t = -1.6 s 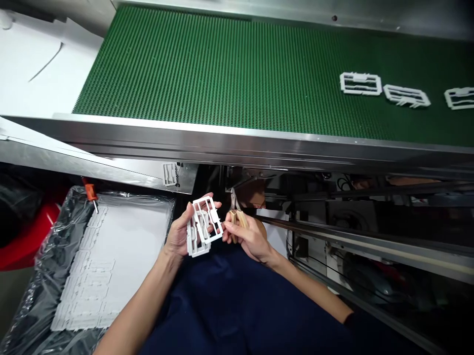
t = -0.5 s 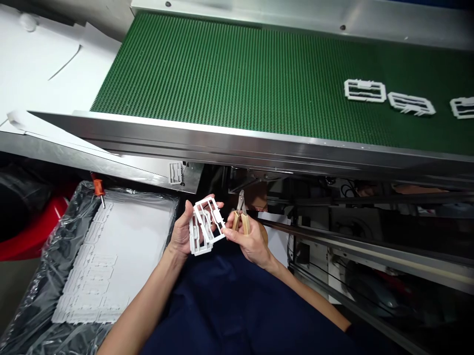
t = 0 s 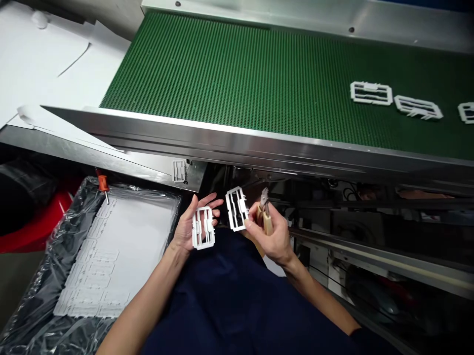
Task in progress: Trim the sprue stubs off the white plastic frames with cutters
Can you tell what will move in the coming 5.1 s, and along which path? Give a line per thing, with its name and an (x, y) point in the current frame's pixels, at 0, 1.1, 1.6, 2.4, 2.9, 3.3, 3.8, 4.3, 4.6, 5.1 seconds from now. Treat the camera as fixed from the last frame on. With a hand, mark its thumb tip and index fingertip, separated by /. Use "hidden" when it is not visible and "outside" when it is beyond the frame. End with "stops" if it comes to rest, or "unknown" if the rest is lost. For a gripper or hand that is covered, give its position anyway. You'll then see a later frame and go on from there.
cutters with beige handles: (265, 210) hidden (396, 86) (452, 20) (256, 198) (259, 193) (252, 191) (249, 192) (247, 192) (245, 194)
stack of white plastic frames: (203, 228) (207, 231) (210, 234) (217, 239) (196, 238) (199, 233) stops
white plastic frame: (371, 94) (371, 94) (393, 71) (432, 33) (227, 214) (227, 212) (230, 214) (226, 216) stops

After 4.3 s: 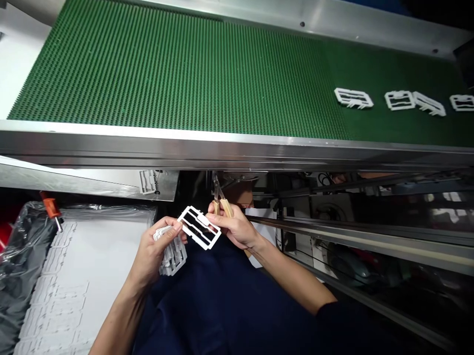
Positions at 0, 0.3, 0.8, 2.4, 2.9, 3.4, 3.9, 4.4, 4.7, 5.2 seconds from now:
cutters with beige handles: (220, 198) (218, 199) (216, 201) (210, 199) (251, 201) (302, 204) (254, 189) (240, 185) (240, 184) (247, 181)
stack of white plastic frames: (171, 251) (172, 253) (173, 253) (149, 275) (189, 247) (220, 225) (185, 237) (193, 232) (192, 232) (173, 236)
white plastic frame: (199, 228) (198, 228) (197, 229) (187, 239) (212, 218) (241, 193) (195, 193) (199, 192) (198, 193) (183, 195)
left hand: (182, 227)/(180, 231) (182, 227)/(180, 230) (183, 227)/(181, 231) (165, 246)/(164, 252) unknown

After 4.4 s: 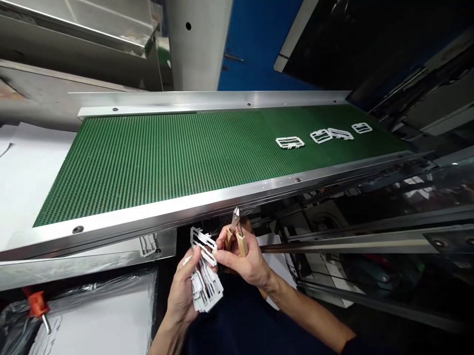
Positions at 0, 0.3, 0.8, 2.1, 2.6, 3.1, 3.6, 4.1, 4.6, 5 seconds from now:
cutters with beige handles: (236, 232) (236, 231) (240, 227) (229, 232) (228, 235) (228, 235) (222, 237) (219, 241) (216, 242) (213, 246)
stack of white plastic frames: (205, 286) (204, 286) (190, 296) (189, 305) (185, 311) (182, 318) (185, 323) (188, 319) stops
white plastic frame: (204, 246) (204, 247) (194, 253) (192, 260) (190, 264) (184, 271) (182, 272) (184, 270) stops
left hand: (204, 250)/(206, 251) (204, 250)/(206, 251) (190, 262)/(193, 261) (186, 268)/(190, 271) (186, 271)/(190, 277) (181, 282)/(183, 281) (178, 281)/(183, 282) (181, 277)/(186, 280) (184, 274)/(187, 277) (186, 273)/(193, 277)
right hand: (215, 261)/(222, 246) (215, 260)/(222, 246) (223, 256)/(225, 242) (216, 256)/(218, 245) (215, 261)/(217, 248) (212, 264)/(214, 251) (204, 273)/(208, 257) (201, 278)/(206, 261) (198, 278)/(205, 261) (198, 281)/(204, 265)

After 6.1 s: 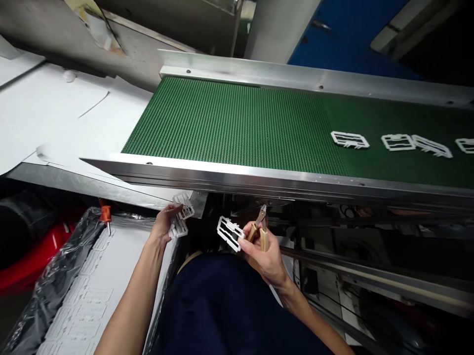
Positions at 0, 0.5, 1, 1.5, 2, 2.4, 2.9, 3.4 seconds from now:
cutters with beige handles: (260, 227) (253, 235) (253, 238) (255, 242) (254, 241) (255, 235) (257, 227) (254, 225)
stack of white plastic frames: (178, 227) (199, 266) (204, 275) (205, 282) (204, 283) (206, 283) (201, 280) (200, 276)
white plastic frame: (231, 234) (222, 228) (219, 230) (219, 231) (218, 231) (218, 231) (217, 230) (216, 228)
white plastic frame: (184, 205) (202, 227) (204, 233) (202, 237) (201, 238) (201, 237) (195, 236) (195, 234)
left hand: (184, 206)/(183, 209) (204, 229)/(204, 225) (208, 236)/(205, 230) (208, 240)/(204, 237) (207, 243)/(204, 237) (208, 243)/(204, 238) (203, 241)/(198, 237) (202, 238)/(198, 234)
right hand: (241, 240)/(245, 233) (230, 245)/(234, 237) (229, 249)/(234, 240) (230, 252)/(234, 242) (228, 252)/(232, 244) (230, 251)/(235, 238) (235, 245)/(239, 232) (232, 241)/(237, 229)

